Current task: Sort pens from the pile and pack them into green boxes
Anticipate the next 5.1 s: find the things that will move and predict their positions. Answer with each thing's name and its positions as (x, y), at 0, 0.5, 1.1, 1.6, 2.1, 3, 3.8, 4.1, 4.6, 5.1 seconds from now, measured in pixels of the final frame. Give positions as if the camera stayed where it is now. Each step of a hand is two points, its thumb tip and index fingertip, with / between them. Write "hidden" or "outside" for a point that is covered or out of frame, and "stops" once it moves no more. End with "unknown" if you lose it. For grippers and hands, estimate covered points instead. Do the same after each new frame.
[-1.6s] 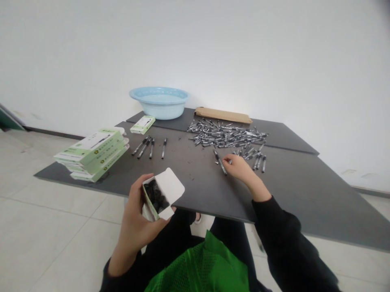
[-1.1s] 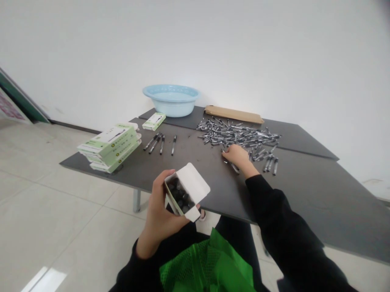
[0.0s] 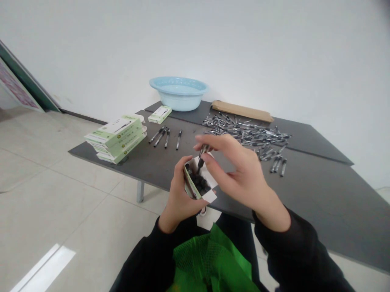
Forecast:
green and white pen box: (197, 182) (174, 176) (155, 170) (170, 170) (197, 180) (201, 173) (196, 167) (205, 165) (235, 166) (232, 169)
black gel pen: (179, 140) (179, 140) (178, 140) (206, 122) (209, 138) hidden hidden hidden hidden hidden
left hand: (211, 191)/(191, 158) (190, 186)/(166, 157) (171, 180)/(141, 149) (183, 179)/(162, 153) (207, 193)/(190, 161) (211, 188)/(194, 159) (211, 174)/(186, 159) (217, 180)/(195, 163) (201, 180)/(204, 165) (195, 168)/(199, 166)
right hand: (208, 161)/(194, 145) (204, 140)/(197, 145) (177, 135)/(184, 137) (202, 122)/(202, 128) (206, 149)/(224, 99) (213, 173)/(203, 169) (207, 192)/(219, 157) (207, 180)/(205, 175) (227, 173)/(226, 166) (227, 176)/(226, 170)

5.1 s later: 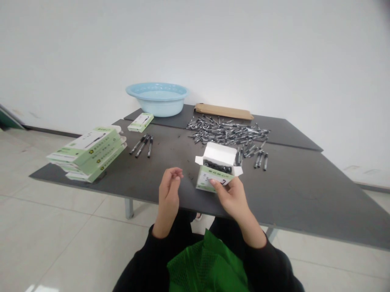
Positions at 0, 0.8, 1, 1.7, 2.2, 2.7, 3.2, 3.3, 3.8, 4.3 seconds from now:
green and white pen box: (216, 172) (215, 175) (226, 172) (219, 176) (223, 173) (221, 175) stops
left hand: (178, 176)/(182, 173) (184, 174)/(189, 173) (184, 176)/(189, 175) (189, 174)/(193, 166) (212, 180)/(212, 157) (214, 165)/(221, 164) (213, 163)/(216, 152) (214, 165)/(217, 154) (212, 167)/(217, 155) (208, 163)/(219, 161)
right hand: (211, 179)/(210, 173) (214, 182)/(214, 175) (221, 183)/(221, 177) (215, 185)/(215, 175) (227, 185)/(244, 164) (233, 174)/(223, 167) (231, 167)/(224, 157) (231, 166)/(224, 159) (232, 168)/(226, 163) (232, 168)/(222, 167)

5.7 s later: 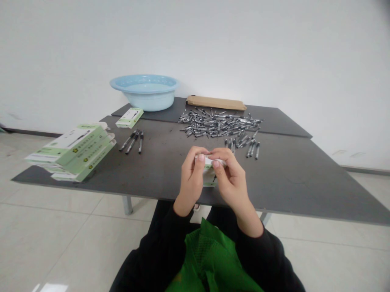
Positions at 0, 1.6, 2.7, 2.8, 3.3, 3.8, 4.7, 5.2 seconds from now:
green and white pen box: (209, 171) (171, 134) (143, 121) stops
stack of green and white boxes: (73, 152) (73, 152) (73, 152) (73, 152) (73, 152) (71, 156) (70, 154) (85, 150)
left hand: (201, 156)/(209, 157) (167, 165)/(173, 162) (157, 170)/(162, 173) (157, 169)/(161, 173) (70, 171)/(50, 169) (83, 172)/(21, 169) (88, 170)/(41, 176) (98, 171)/(85, 173)
right hand: (216, 163)/(209, 161) (169, 139)/(172, 136) unknown

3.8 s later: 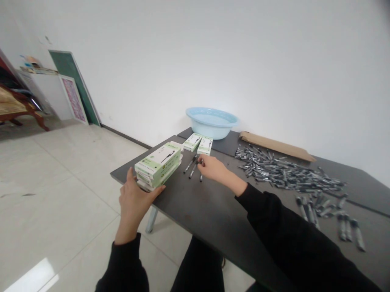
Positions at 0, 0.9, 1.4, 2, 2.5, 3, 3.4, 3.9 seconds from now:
stack of green and white boxes: (158, 166) (158, 164) (170, 164) (169, 164) (159, 169) stops
bunch of three black pens: (194, 166) (194, 166) (194, 166) (194, 166) (194, 166) (194, 166) (198, 168) (219, 172)
left hand: (162, 183)/(129, 167) (164, 183)/(136, 177) (175, 188)/(161, 184) (167, 189)/(148, 174) (174, 188)/(147, 173) (175, 189)/(144, 173) (173, 195)/(140, 178) unknown
right hand: (201, 165)/(199, 163) (238, 194)/(233, 193) (227, 191)/(222, 183) (161, 150)/(164, 157) (149, 155)/(153, 164) (159, 143)/(166, 142) (178, 163)/(180, 151) (208, 174)/(206, 165)

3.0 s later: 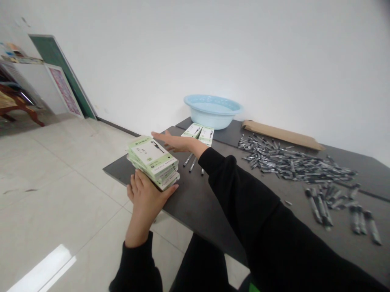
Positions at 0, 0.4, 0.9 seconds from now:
bunch of three black pens: (193, 163) (198, 161) (222, 165)
right hand: (152, 135)/(162, 134) (177, 156)/(179, 143) (209, 167)/(206, 157)

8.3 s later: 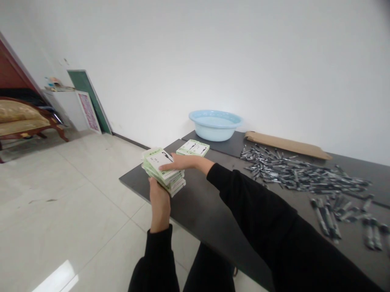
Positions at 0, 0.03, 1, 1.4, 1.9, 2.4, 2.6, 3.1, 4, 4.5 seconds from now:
stack of green and white boxes: (163, 171) (164, 170) (170, 161) stops
bunch of three black pens: (263, 195) (263, 195) (263, 195) (263, 195) (256, 186) (219, 168) (218, 168) (213, 167) (223, 170) (223, 170)
small silver pen part: (291, 210) (291, 210) (291, 210) (291, 210) (291, 210) (291, 210) (291, 210) (295, 205) (301, 197) (278, 186)
right hand: (159, 171)/(167, 161) (160, 170)/(168, 163) (221, 158)/(216, 154) (296, 196)/(286, 193) (312, 204)/(300, 199) (303, 208)/(292, 203) (302, 209)/(293, 203) (292, 210)/(286, 207) (308, 202)/(293, 197) (278, 186)/(275, 187)

